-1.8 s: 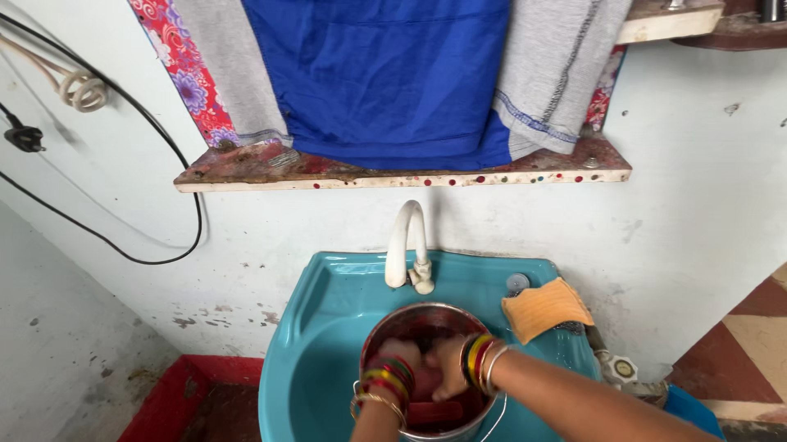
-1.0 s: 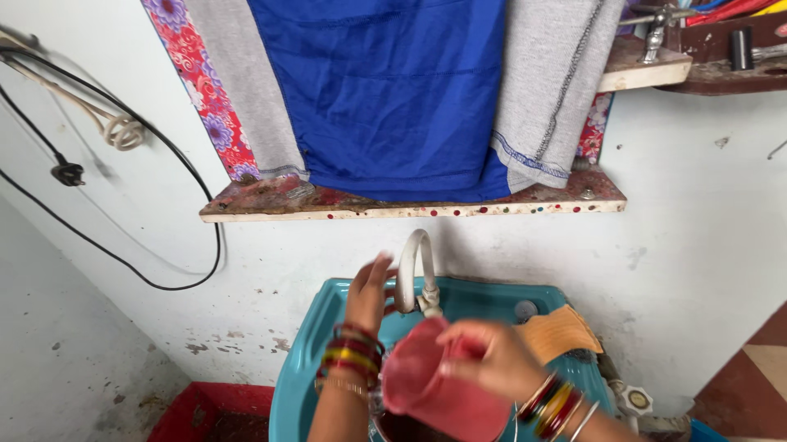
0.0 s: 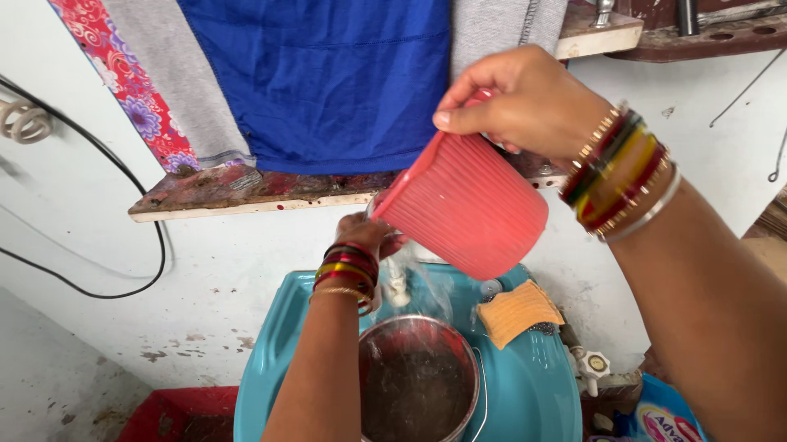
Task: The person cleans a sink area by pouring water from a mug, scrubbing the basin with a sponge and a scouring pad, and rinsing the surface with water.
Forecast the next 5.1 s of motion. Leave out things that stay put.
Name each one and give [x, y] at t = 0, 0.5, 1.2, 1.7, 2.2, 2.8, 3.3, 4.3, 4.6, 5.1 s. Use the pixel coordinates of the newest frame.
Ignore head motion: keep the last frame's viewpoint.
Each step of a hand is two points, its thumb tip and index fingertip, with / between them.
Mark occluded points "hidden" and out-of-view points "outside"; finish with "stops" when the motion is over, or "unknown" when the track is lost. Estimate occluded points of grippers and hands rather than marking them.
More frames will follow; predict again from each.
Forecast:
red plastic mug: [465, 206] [450, 227] [263, 363] outside [631, 426] [681, 199] [691, 293] [429, 362] [423, 367] [437, 329]
left hand: [390, 212]/[391, 215] [348, 239]/[362, 245] [290, 361]/[276, 331] outside outside/[482, 441] [553, 387]/[529, 362] [526, 398]/[518, 380] [371, 388]/[364, 401] [374, 415]/[361, 410] [372, 421]/[365, 416]
right hand: [443, 122]/[444, 122] [388, 178]/[395, 163] [199, 305]/[213, 269] outside/[347, 428] [599, 428]/[550, 389] [648, 278]/[644, 260] [654, 288]/[642, 270] [390, 405]/[395, 403] [421, 338]/[418, 328] [450, 266]/[459, 280]

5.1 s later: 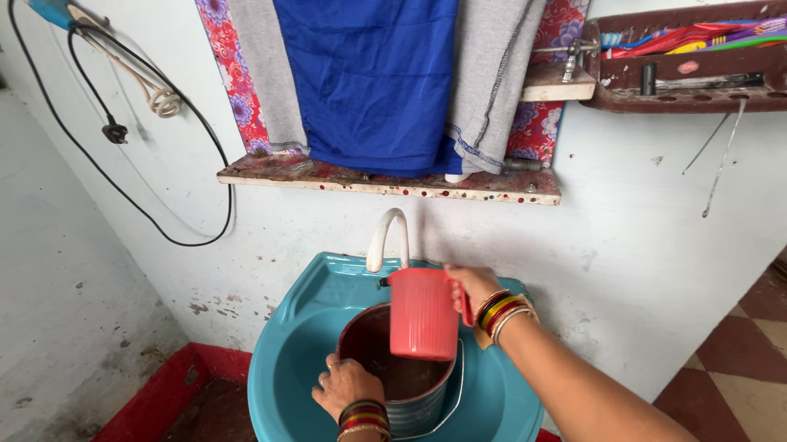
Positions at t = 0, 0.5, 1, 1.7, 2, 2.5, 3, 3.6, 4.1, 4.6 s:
red plastic mug: [423, 313] [412, 303] [406, 333] [422, 326] [429, 312] [446, 281] [461, 268] [468, 272] [484, 280] [474, 280]
orange sponge cloth: [516, 314] [516, 314] [516, 314] [500, 335] [487, 327] [472, 323] [474, 329] [475, 328] [478, 338] [476, 327]
left hand: [355, 376]/[351, 373] [363, 349]/[353, 355] [395, 311]/[403, 316] [392, 313]/[377, 308] [398, 298]/[379, 286] [423, 275]/[408, 254] [440, 260]/[433, 245] [450, 263]/[444, 243] [473, 272]/[470, 246] [469, 278]/[469, 247]
right hand: [444, 265]/[449, 277] [443, 267]/[444, 273] [411, 324]/[402, 319] [504, 360]/[495, 315] [499, 340]/[496, 314] [490, 336]/[470, 307] [491, 339]/[473, 309] [485, 338]/[478, 311] stops

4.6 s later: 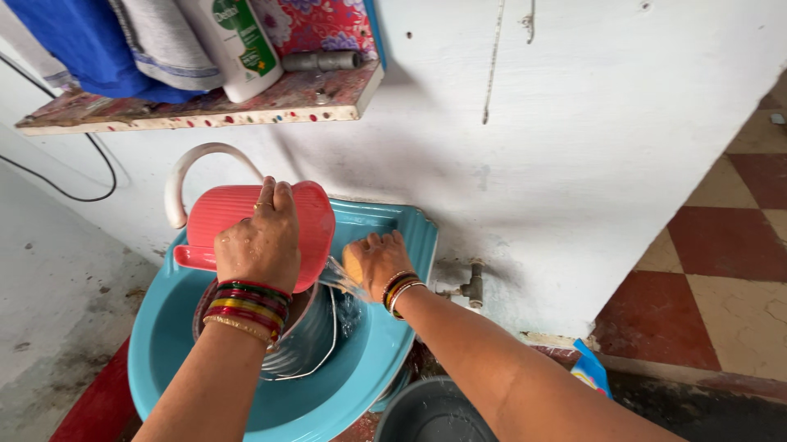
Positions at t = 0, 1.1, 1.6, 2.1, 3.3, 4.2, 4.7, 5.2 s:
red plastic mug: [264, 233] [314, 199] [328, 202] [311, 203] [301, 214] stops
orange sponge cloth: [354, 263] [345, 268] [346, 273] [344, 273] [350, 266] [369, 210] [197, 293] [253, 325]
left hand: [273, 228]/[274, 187] [280, 215]/[276, 214] [302, 226]/[304, 233] [295, 213]/[283, 229] [296, 406]/[247, 333] [280, 387]/[269, 326] [261, 333]/[217, 295] [257, 323]/[255, 301]
right hand: [371, 277]/[358, 249] [365, 275]/[353, 249] [369, 278]/[350, 249] [366, 277]/[352, 252] [372, 264]/[360, 242] [379, 206]/[374, 180] [232, 292]/[201, 288] [256, 328]/[250, 313]

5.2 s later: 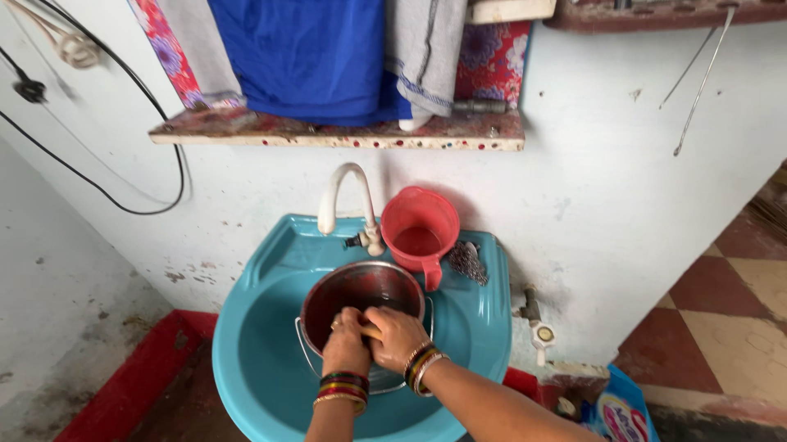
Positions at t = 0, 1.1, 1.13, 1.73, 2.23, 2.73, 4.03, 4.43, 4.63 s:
orange sponge cloth: [370, 331] [319, 389] [310, 394] [249, 383] [200, 373] [268, 344] [214, 362] [191, 381] [168, 385]
steel wool scouring pad: [466, 262] [466, 262] [466, 262] [466, 262] [471, 259] [475, 257] [244, 376] [240, 418] [205, 420]
left hand: [361, 334]/[359, 312] [291, 386]/[292, 320] [281, 391]/[277, 328] outside/[200, 427] [246, 375]/[229, 398] [291, 322]/[285, 338] [246, 346]/[219, 320] [237, 367]/[213, 366] [218, 367]/[182, 388]
right hand: [375, 335]/[368, 320] [291, 407]/[299, 396] [281, 418]/[291, 404] outside [447, 237]/[452, 213] [486, 254]/[494, 237] [208, 421]/[222, 403] outside outside

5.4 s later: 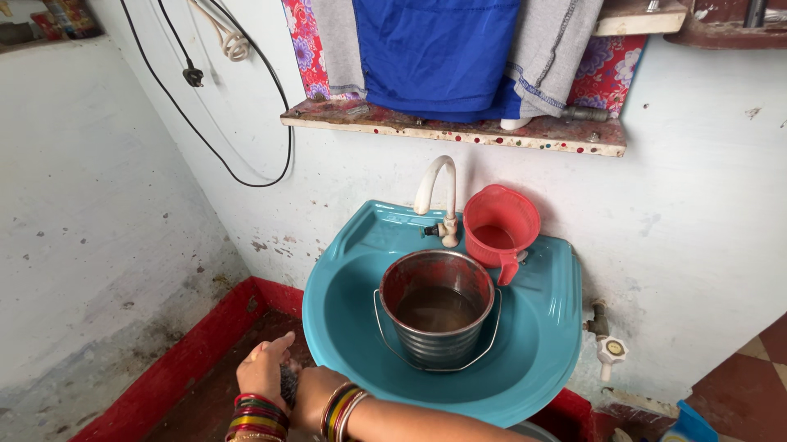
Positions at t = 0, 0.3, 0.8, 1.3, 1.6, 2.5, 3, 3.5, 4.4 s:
orange sponge cloth: [311, 356] [322, 370] outside outside outside outside outside outside outside
steel wool scouring pad: [288, 383] [324, 389] outside outside outside outside outside outside outside
left hand: [291, 336]/[277, 354] [304, 352]/[324, 361] outside/[430, 436] outside outside outside outside outside outside
right hand: [288, 433]/[314, 412] [333, 425]/[339, 380] [467, 438]/[454, 414] outside outside outside outside outside outside

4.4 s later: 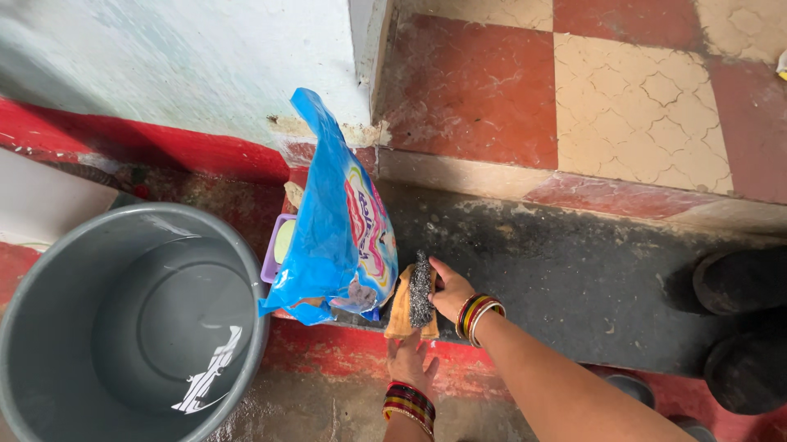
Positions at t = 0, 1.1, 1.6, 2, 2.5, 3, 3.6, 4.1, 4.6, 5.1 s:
steel wool scouring pad: [421, 291] [396, 314] hidden hidden hidden hidden hidden hidden hidden hidden
left hand: [415, 331]/[395, 331] [261, 386]/[219, 357] outside unknown
right hand: [430, 296]/[430, 257] [293, 375]/[297, 308] outside unknown

